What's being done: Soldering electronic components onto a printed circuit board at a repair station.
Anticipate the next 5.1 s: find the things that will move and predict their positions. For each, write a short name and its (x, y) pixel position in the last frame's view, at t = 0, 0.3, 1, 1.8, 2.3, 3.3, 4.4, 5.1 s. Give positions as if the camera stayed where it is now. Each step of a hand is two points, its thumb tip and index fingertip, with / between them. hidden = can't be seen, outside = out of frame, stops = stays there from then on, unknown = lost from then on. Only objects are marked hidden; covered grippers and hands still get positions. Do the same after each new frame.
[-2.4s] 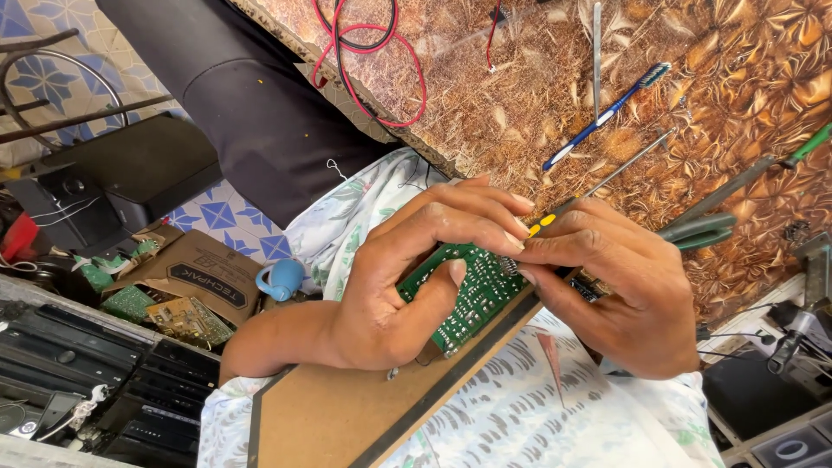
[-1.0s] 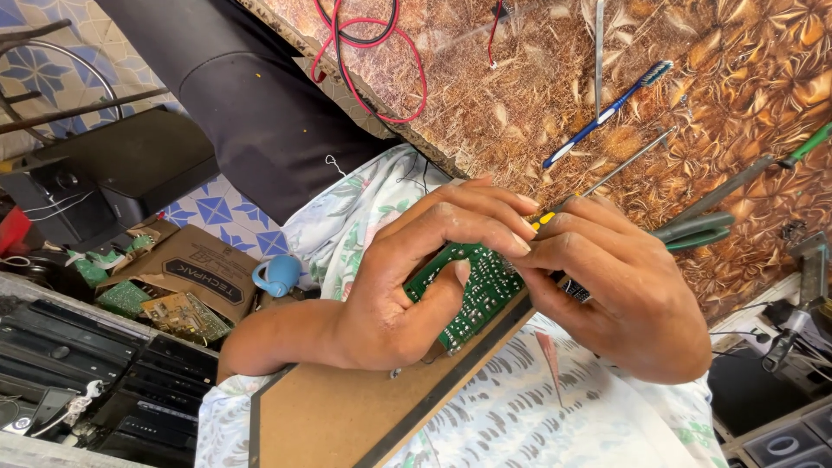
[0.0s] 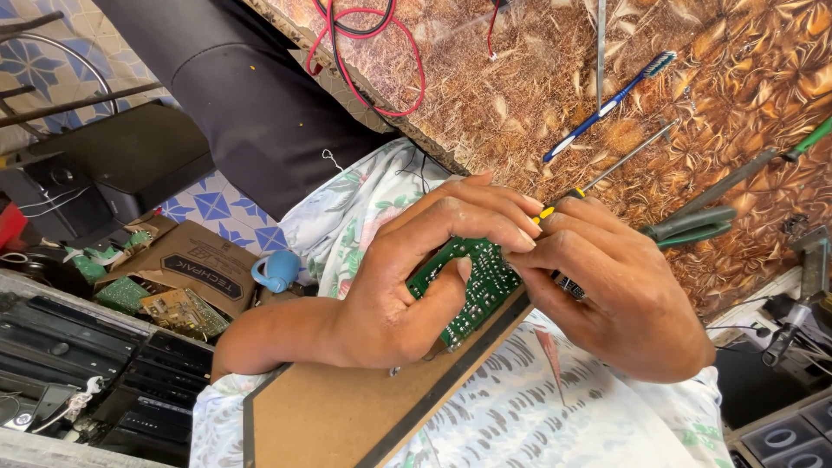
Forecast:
small black multi-pin IC chip: hidden hidden hidden (506, 274) (510, 274) (514, 274) (513, 275) (535, 298)
left hand: (459, 258)/(517, 245) (457, 258)/(522, 246) (455, 260)/(522, 245) (462, 211)/(511, 190) (471, 220)/(523, 208) (474, 222)/(513, 226) (466, 217)/(503, 232) (507, 281)/(526, 279)
right hand: (514, 258)/(526, 265) (516, 265)/(526, 272) (522, 265)/(522, 272) (523, 290)/(518, 271) (528, 283)/(523, 270) (523, 283)/(529, 268) (515, 278)/(531, 277) (557, 291)/(552, 289)

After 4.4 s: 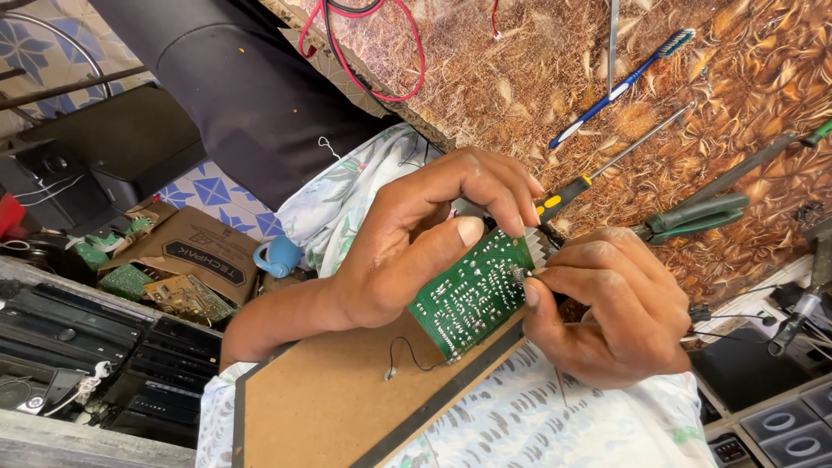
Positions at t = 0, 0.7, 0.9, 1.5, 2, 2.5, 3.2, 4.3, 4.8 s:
green circuit board: (473, 291) (485, 300) (485, 303) (488, 308) (489, 309) (490, 311) (492, 311) (508, 313) (498, 304)
small black multi-pin IC chip: (523, 277) (547, 304) (544, 309) (547, 309) (550, 307) (546, 307) (544, 307) (552, 288) (533, 274)
left hand: (474, 222)/(514, 235) (517, 289)/(538, 286) (514, 290)/(536, 290) (520, 297)/(541, 290) (526, 295)/(539, 291) (529, 290)/(543, 291) (533, 285)/(545, 291) (520, 284)/(549, 280) (478, 265)/(532, 240)
right hand: (525, 282)/(541, 278) (571, 299)/(564, 293) (566, 306)/(558, 292) (564, 301)/(560, 293) (569, 300)/(560, 291) (565, 301)/(557, 288) (565, 304)/(557, 290) (571, 292)/(568, 283) (542, 265)/(556, 263)

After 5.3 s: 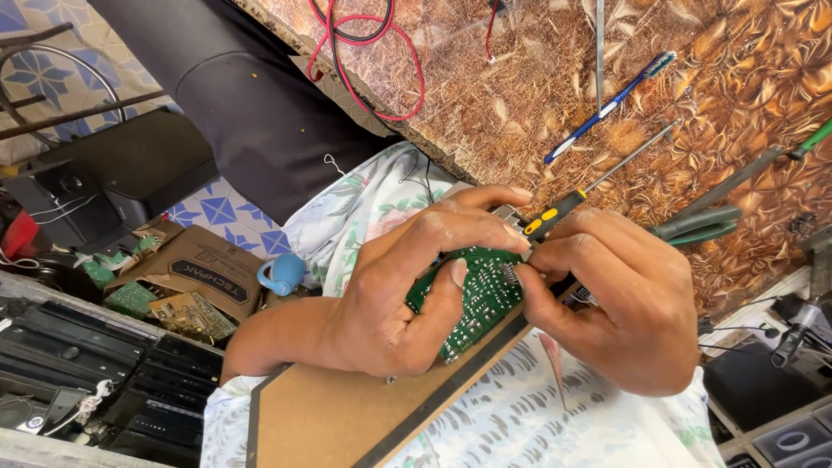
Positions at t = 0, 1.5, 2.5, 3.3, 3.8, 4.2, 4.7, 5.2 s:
green circuit board: (471, 294) (468, 286) (471, 279) (476, 277) (478, 276) (479, 275) (482, 273) (491, 270)
left hand: (453, 254)/(508, 238) (450, 250)/(506, 238) (464, 246)/(532, 220) (472, 239)/(534, 230) (472, 234)/(535, 229) (468, 236)/(528, 232) (471, 232)/(529, 231) (483, 229)/(538, 230)
right hand: (515, 262)/(541, 269) (507, 268)/(533, 273) (524, 283)/(528, 285) (525, 288)/(528, 281) (526, 287)/(531, 281) (524, 279)/(533, 276) (530, 278)/(535, 275) (528, 283)/(544, 275)

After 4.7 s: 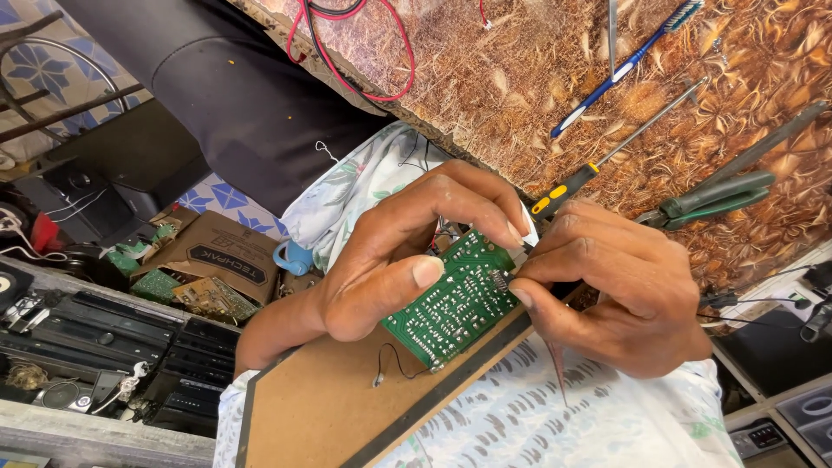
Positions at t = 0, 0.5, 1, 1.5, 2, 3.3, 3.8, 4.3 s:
green circuit board: (452, 299) (463, 295) (462, 286) (463, 283) (460, 283) (456, 297) stops
small black multi-pin IC chip: (501, 279) (510, 277) (511, 271) (508, 271) (509, 268) (516, 283) (533, 276) (513, 275)
left hand: (433, 261)/(511, 243) (448, 254)/(521, 242) (438, 243)/(509, 236) (441, 243)/(510, 235) (438, 236)/(515, 233) (435, 288)/(500, 277) (467, 288)/(501, 292) (480, 287)/(497, 268)
right hand: (516, 289)/(524, 283) (516, 293)/(535, 282) (517, 286)/(535, 270) (523, 297)/(532, 270) (523, 293)/(537, 275) (514, 293)/(532, 286) (543, 281)/(552, 277) (520, 290)/(534, 274)

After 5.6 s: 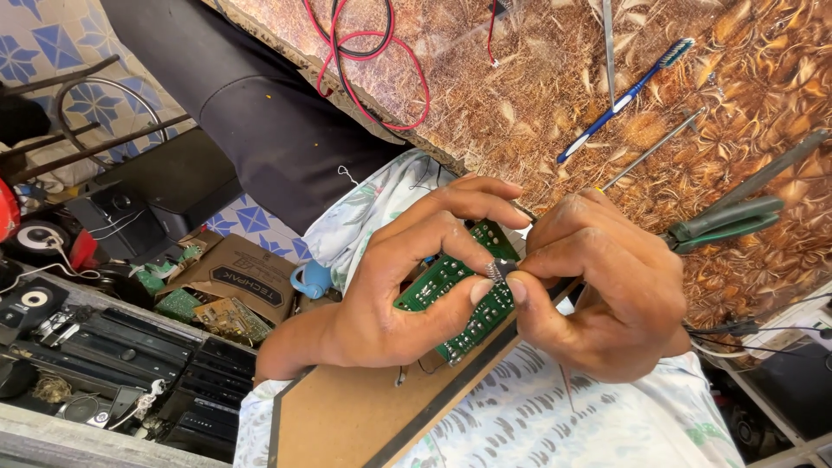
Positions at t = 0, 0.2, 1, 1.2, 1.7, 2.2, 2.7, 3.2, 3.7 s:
green circuit board: (462, 294) (461, 294) (464, 293) (466, 294) (457, 288) (447, 285) stops
left hand: (482, 279)/(490, 278) (483, 278)/(488, 277) (484, 277)/(489, 276) (484, 280)/(496, 274) (447, 255)/(496, 235) (433, 250)/(489, 233) (427, 247)/(485, 235) (429, 251)/(487, 238) (431, 257)/(494, 240)

